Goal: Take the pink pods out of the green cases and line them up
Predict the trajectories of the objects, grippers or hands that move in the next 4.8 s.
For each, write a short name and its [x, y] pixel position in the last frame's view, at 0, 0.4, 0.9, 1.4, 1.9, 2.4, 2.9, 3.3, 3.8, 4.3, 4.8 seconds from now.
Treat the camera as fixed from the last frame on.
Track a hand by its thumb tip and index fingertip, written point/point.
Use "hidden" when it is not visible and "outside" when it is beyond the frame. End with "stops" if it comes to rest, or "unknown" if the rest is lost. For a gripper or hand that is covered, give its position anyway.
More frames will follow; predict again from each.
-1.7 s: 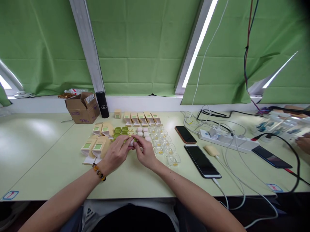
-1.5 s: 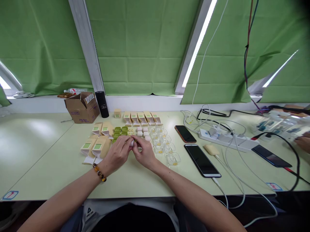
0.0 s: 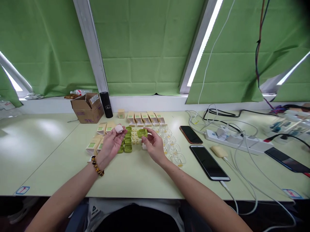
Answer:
pink pod: [119, 129] [122, 130] [154, 146] [155, 150] [155, 153] hidden hidden hidden hidden hidden hidden
green plastic case half: [142, 133] [150, 127] [158, 121] [156, 123] [150, 126] [135, 140] [134, 143] [132, 138] [136, 140] stops
left hand: [117, 128]/[120, 126] [120, 128]/[122, 125] [152, 151]/[151, 152] [157, 154]/[154, 154] [136, 139]/[137, 140] [130, 145]/[135, 135] [133, 147]/[137, 137] [133, 144]/[130, 134] [136, 145]/[137, 136] [131, 141]/[132, 140] [131, 141]/[131, 142]
right hand: [142, 136]/[143, 129] [150, 130]/[152, 123] [158, 124]/[160, 118] [156, 126]/[158, 119] [151, 129]/[151, 122] [138, 144]/[139, 134] [136, 144]/[137, 136] [136, 144]/[137, 134] [137, 144]/[138, 135] [137, 145]/[135, 135] [136, 145]/[134, 136]

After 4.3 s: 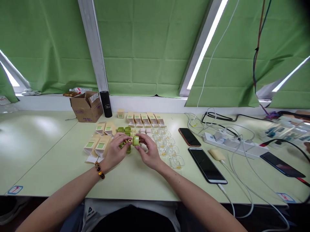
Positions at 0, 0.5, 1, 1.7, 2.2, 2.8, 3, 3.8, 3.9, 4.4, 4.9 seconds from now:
green plastic case half: [136, 140] [135, 141] [136, 141] [134, 143] [134, 145] [135, 142] [134, 141] [119, 140] [119, 140] [121, 133] [120, 130]
small cream ring: [130, 140] [130, 141] [132, 140] hidden hidden [135, 144] [135, 144] [136, 146] stops
left hand: [131, 141]/[132, 140] [131, 141]/[130, 143] [131, 143]/[129, 131] [134, 146]/[134, 138] [132, 147]/[136, 141] [133, 146]/[133, 139] [131, 144]/[131, 138] [125, 137]/[122, 131] [126, 137]/[122, 132] [122, 132]/[121, 134] [117, 129]/[122, 132]
right hand: [136, 145]/[135, 135] [135, 146]/[134, 136] [137, 146]/[134, 135] [141, 145]/[135, 140] [140, 143]/[136, 145] [140, 144]/[136, 147] [140, 145]/[135, 148] [140, 146]/[138, 149] [139, 146]/[138, 149] [140, 143]/[138, 146] [133, 153]/[133, 157]

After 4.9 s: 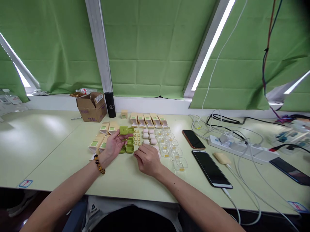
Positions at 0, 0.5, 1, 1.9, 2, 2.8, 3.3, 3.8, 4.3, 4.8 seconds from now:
green plastic case half: [124, 130] [124, 145] [129, 158] stops
beige carton with green label: [124, 115] [124, 115] [124, 115] [124, 115] [124, 115] [126, 115] [126, 115] [130, 107] [143, 138] [139, 140]
left hand: [121, 129]/[126, 132] [128, 144]/[125, 145] [127, 161]/[127, 164] [125, 161]/[127, 162] [126, 160]/[127, 161] [129, 117]/[127, 113] [134, 115]/[131, 112] [130, 111]/[130, 106] [137, 138]/[134, 125] [136, 140]/[135, 134]
right hand: [136, 153]/[136, 157] [141, 151]/[141, 153] [143, 149]/[142, 151] [144, 143]/[142, 146] [142, 147]/[140, 149] [125, 176]/[132, 177] [123, 177]/[131, 176] [140, 157]/[136, 155] [139, 145]/[146, 129] [138, 148]/[145, 131]

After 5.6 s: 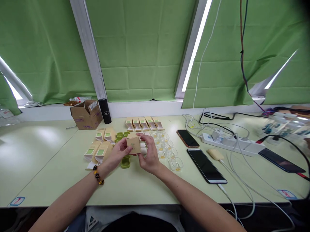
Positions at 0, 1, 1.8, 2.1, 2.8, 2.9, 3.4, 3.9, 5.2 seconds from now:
beige carton with green label: [134, 145] [133, 143] [134, 144] [134, 144] [135, 143] [135, 143] [131, 140] [133, 142] [118, 132]
left hand: [131, 147]/[134, 139] [128, 149]/[132, 139] [129, 149]/[135, 142] [128, 150]/[135, 141] [129, 150]/[132, 139] [129, 149]/[132, 137] [126, 147]/[126, 133] [128, 150]/[138, 142] [122, 139]/[113, 127]
right hand: [138, 151]/[140, 135] [136, 151]/[139, 137] [135, 151]/[137, 135] [137, 150]/[138, 134] [154, 137]/[146, 134] [152, 141]/[141, 138] [144, 148]/[138, 152] [138, 145]/[136, 144] [143, 156]/[142, 157]

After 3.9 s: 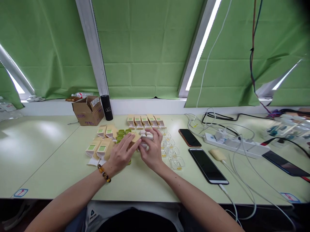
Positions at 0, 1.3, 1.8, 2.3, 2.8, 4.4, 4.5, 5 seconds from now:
beige carton with green label: [136, 139] [121, 129] [125, 129] [134, 136] [137, 135] stops
left hand: [130, 147]/[141, 139] [123, 136]/[115, 124] [118, 131]/[127, 125] [126, 138]/[130, 129] [128, 140]/[130, 133] [133, 150]/[131, 133] [133, 148]/[131, 132] [131, 143]/[134, 136]
right hand: [140, 142]/[138, 141] [144, 154]/[144, 155] [144, 158]/[144, 158] [137, 141]/[134, 140] [140, 139]/[139, 135] stops

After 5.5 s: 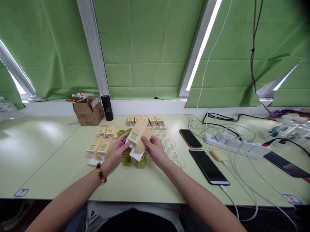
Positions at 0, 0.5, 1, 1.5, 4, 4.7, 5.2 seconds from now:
beige carton with green label: [138, 134] [139, 134] [133, 137] [126, 131] [123, 121] stops
clear case with green lid: [142, 162] [142, 162] [142, 162] [142, 162] [142, 162] [143, 159] [139, 143]
left hand: [131, 142]/[132, 133] [130, 141]/[133, 137] [126, 141]/[124, 140] [118, 136]/[122, 135] [126, 115]/[123, 116] [145, 164]/[146, 154] [135, 143]/[134, 138]
right hand: [142, 137]/[140, 137] [143, 137]/[142, 137] [139, 144]/[143, 135] [140, 149]/[138, 149] [147, 146]/[145, 147] [158, 140]/[152, 137] [140, 151]/[144, 137]

